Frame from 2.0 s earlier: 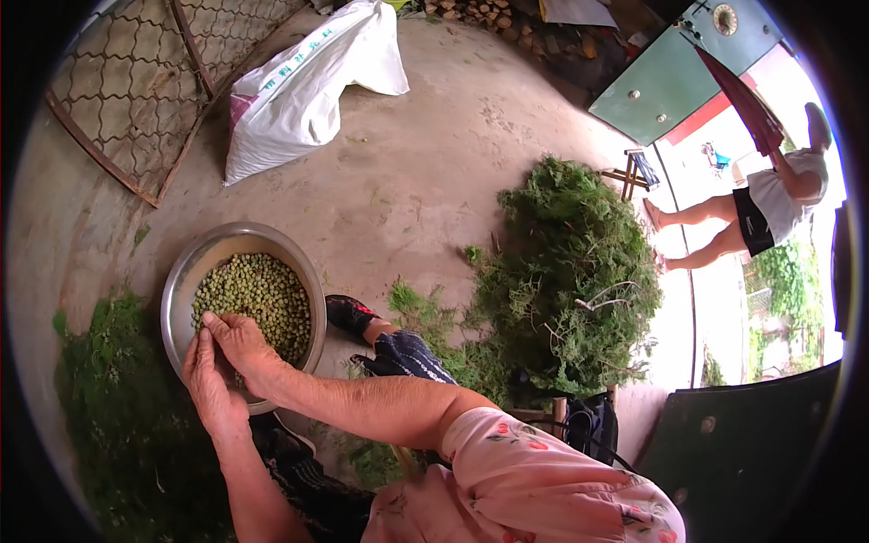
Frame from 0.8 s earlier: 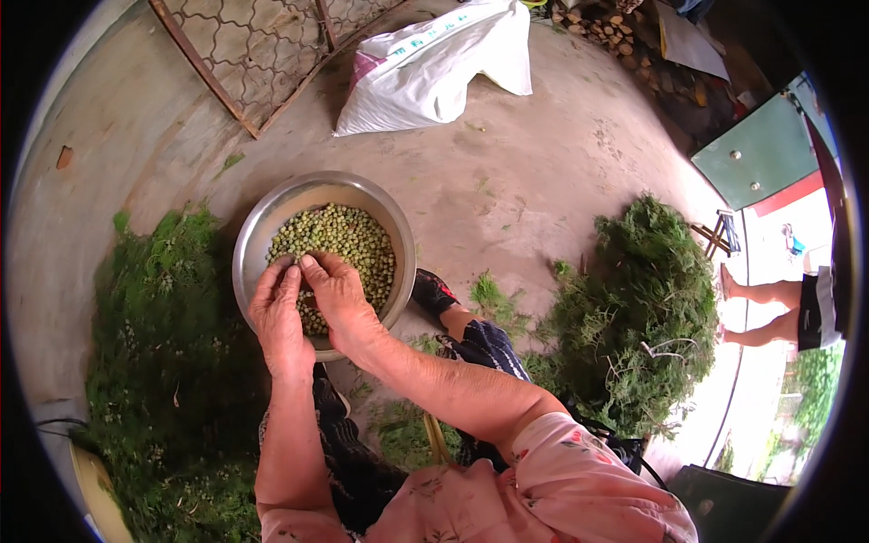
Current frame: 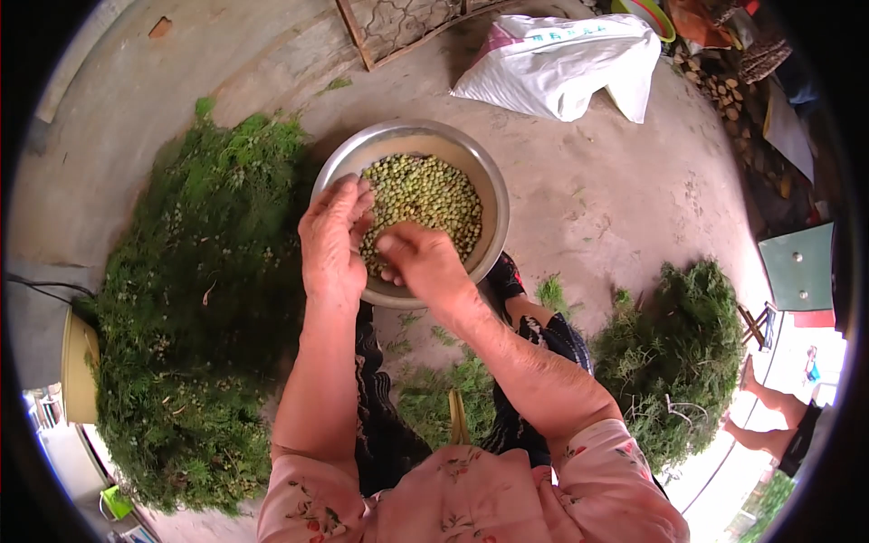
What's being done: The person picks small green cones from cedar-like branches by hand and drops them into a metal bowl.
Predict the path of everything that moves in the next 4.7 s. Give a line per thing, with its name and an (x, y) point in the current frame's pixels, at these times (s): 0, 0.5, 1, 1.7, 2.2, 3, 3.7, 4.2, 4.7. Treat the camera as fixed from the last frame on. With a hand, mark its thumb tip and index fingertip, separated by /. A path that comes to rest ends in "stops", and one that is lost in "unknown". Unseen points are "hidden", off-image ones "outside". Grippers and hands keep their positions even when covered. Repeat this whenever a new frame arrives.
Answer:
left hand: (347, 184)/(349, 180) (332, 204)/(332, 197) (446, 358)/(447, 328) (386, 352)/(389, 320) (386, 334)/(389, 307) (408, 357)/(416, 324) (323, 308)/(318, 283) (235, 367)/(248, 328) (328, 307)/(343, 274)
right hand: (387, 236)/(383, 247) (397, 345)/(401, 336) (423, 268)/(434, 256) (428, 201)/(458, 191) (368, 195)/(381, 169) (399, 271)/(406, 243) (378, 377)/(374, 367) (415, 345)/(422, 326) (503, 296)/(503, 283)

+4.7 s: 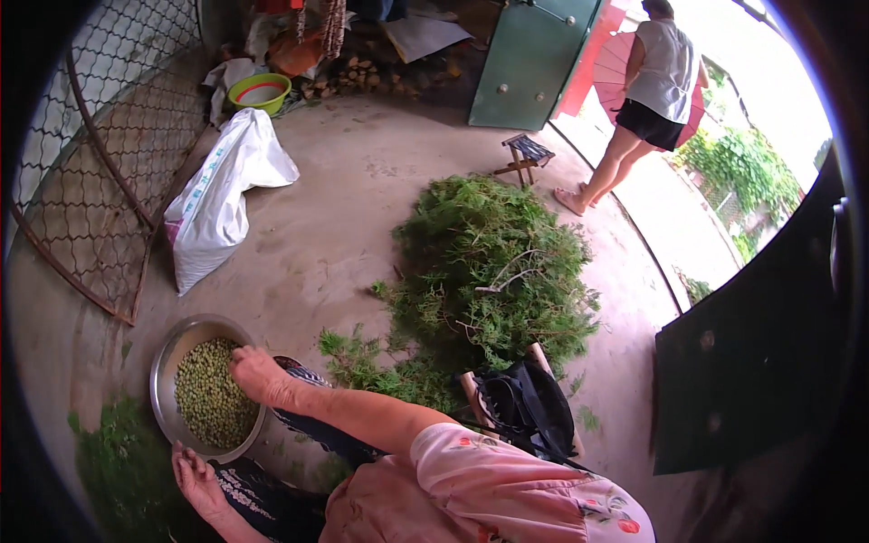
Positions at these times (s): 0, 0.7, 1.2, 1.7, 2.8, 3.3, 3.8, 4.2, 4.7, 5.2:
left hand: (177, 458)/(175, 440) (189, 420)/(188, 405) (190, 414)/(189, 401) (191, 410)/(191, 396) (191, 409)/(191, 395) (193, 408)/(192, 394) (192, 406)/(191, 392) (193, 411)/(193, 398) (185, 424)/(184, 408) (186, 430)/(185, 416)
right hand: (247, 379)/(240, 373) (235, 378)/(234, 372) (236, 379)/(239, 375) (234, 381)/(238, 377) (236, 381)/(238, 376) (236, 380)/(238, 376) (237, 377)/(240, 373) (236, 384)/(239, 381) (232, 393)/(235, 388) (230, 397)/(233, 392)

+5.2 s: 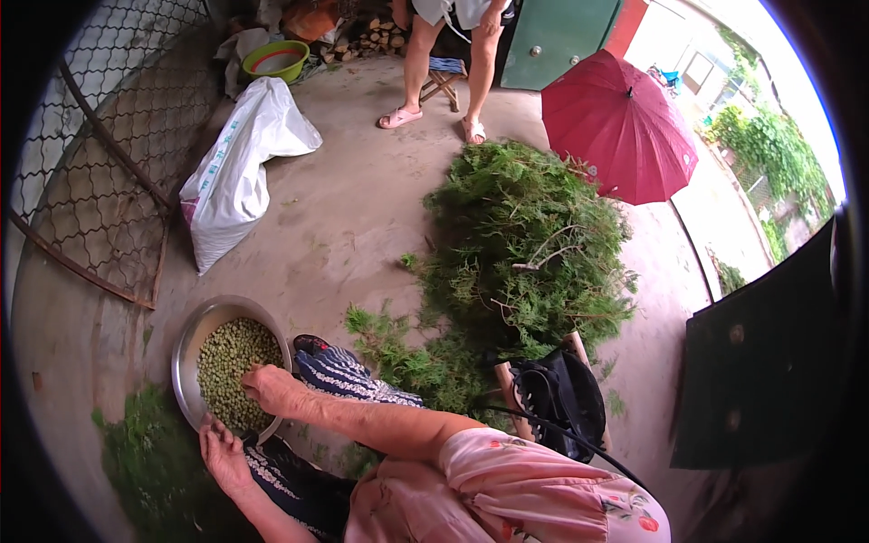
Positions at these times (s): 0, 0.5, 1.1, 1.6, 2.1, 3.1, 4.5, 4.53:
left hand: (207, 430)/(206, 414) (209, 435)/(206, 419) (210, 435)/(208, 419) (217, 427)/(218, 414) (222, 422)/(219, 406) (207, 455)/(204, 438) (206, 484)/(200, 465) (206, 484)/(200, 465)
right hand: (251, 393)/(254, 388) (257, 417)/(260, 410) (261, 419)/(262, 412) (264, 425)/(265, 420) (269, 430)/(269, 425) (274, 442)/(271, 437) (280, 452)/(277, 448) (280, 452)/(277, 448)

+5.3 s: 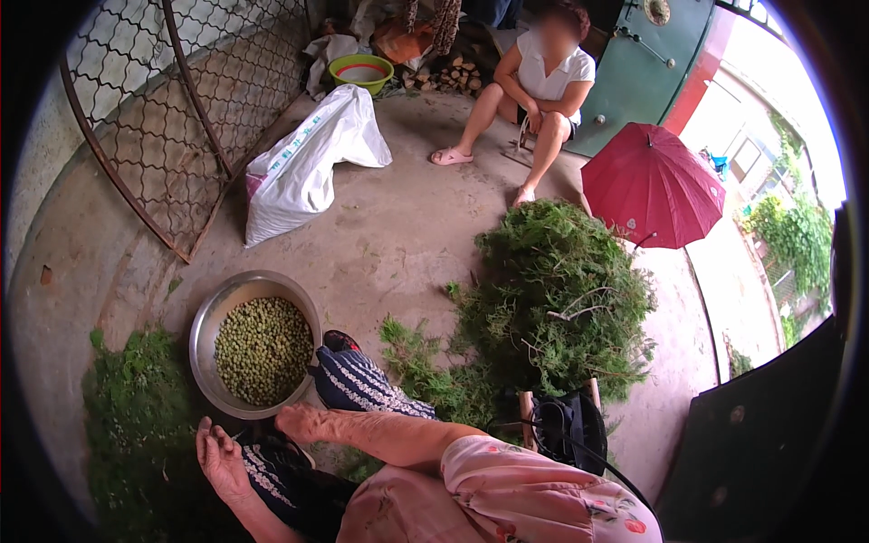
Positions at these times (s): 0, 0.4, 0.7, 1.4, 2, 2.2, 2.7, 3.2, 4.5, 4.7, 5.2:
left hand: (205, 435)/(204, 416) (207, 434)/(205, 415) (209, 432)/(207, 412) (212, 427)/(211, 409) (204, 439)/(202, 418) (200, 444)/(198, 425) (206, 457)/(202, 437) (217, 481)/(214, 466) outside outside outside
right hand: (290, 433)/(289, 429) (293, 441)/(289, 434) (292, 440)/(287, 436) (290, 438)/(285, 437) (294, 438)/(289, 435) (300, 435)/(293, 432) (274, 462)/(268, 453) (267, 477)/(263, 475) (262, 515)/(249, 516) (263, 510)/(247, 511) (259, 511)/(243, 512)

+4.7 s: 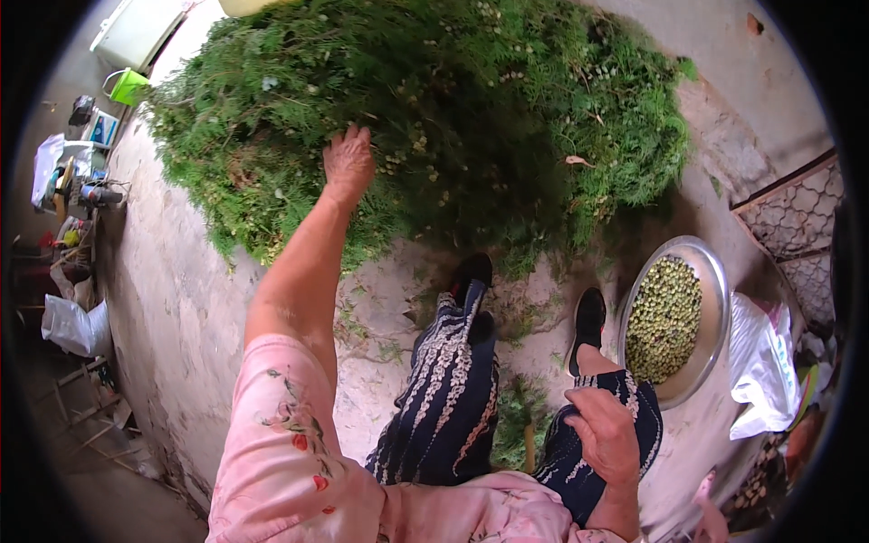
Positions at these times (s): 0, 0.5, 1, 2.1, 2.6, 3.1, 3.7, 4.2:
cedar branch with green cones: (396, 147) (402, 171) (532, 201) (621, 413) (640, 410) (643, 413) (635, 419) (635, 423)
handful of small green cones: hidden hidden hidden hidden hidden (629, 482) (617, 472) (607, 464)
left hand: (362, 152)/(364, 133) (385, 213)/(376, 214) (467, 325)/(464, 342) (575, 488)/(585, 469) (588, 476)/(600, 463) (586, 481)/(599, 470) (585, 478)/(593, 460) (588, 480)/(596, 461)
right hand: (572, 421)/(575, 397) (574, 419)/(578, 394) (569, 414)/(573, 392) (550, 481)/(556, 464) (594, 470)/(618, 459) (632, 481)/(633, 473) (611, 472)/(623, 463) (609, 466)/(614, 459)

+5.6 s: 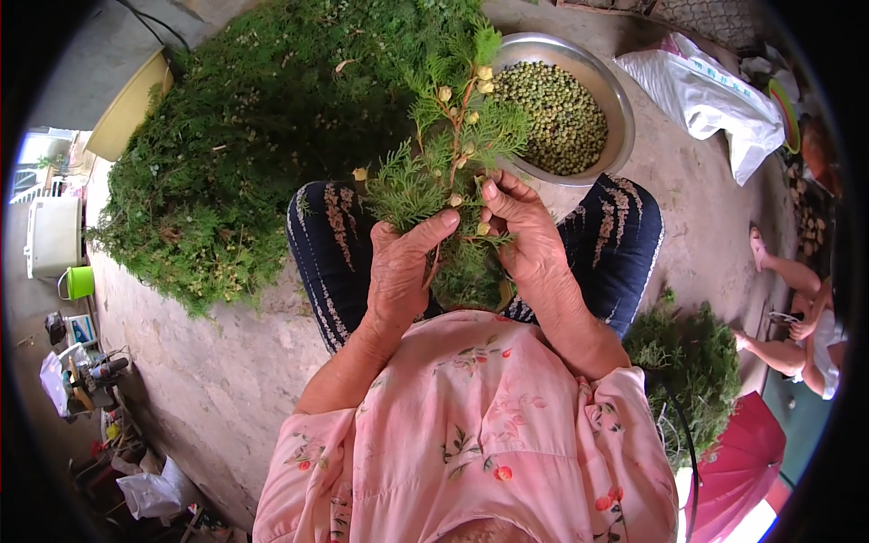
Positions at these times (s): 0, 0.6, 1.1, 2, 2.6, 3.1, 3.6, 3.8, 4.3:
cedar branch with green cones: (451, 143) (406, 135) (416, 134) (431, 140) (431, 149) (410, 152) (436, 172) (430, 147) (431, 140)
handful of small green cones: (489, 185) (499, 174) (456, 202) (494, 176) (439, 201) (496, 183) hidden hidden hidden
left hand: (453, 216)/(453, 192) (423, 201)/(414, 181) (444, 205)/(435, 184) (443, 211)/(436, 193) (437, 221)/(433, 199) (417, 213)/(400, 188) (433, 226)/(429, 219) (433, 225)/(434, 203) (446, 182)/(434, 172)
right hand: (485, 179)/(481, 176) (513, 173)/(503, 163) (459, 211)/(457, 195) (506, 173)/(497, 163) (448, 199)/(444, 195) (507, 179)/(500, 174) (615, 100)/(607, 93) (632, 93)/(629, 79) (532, 169)/(532, 159)

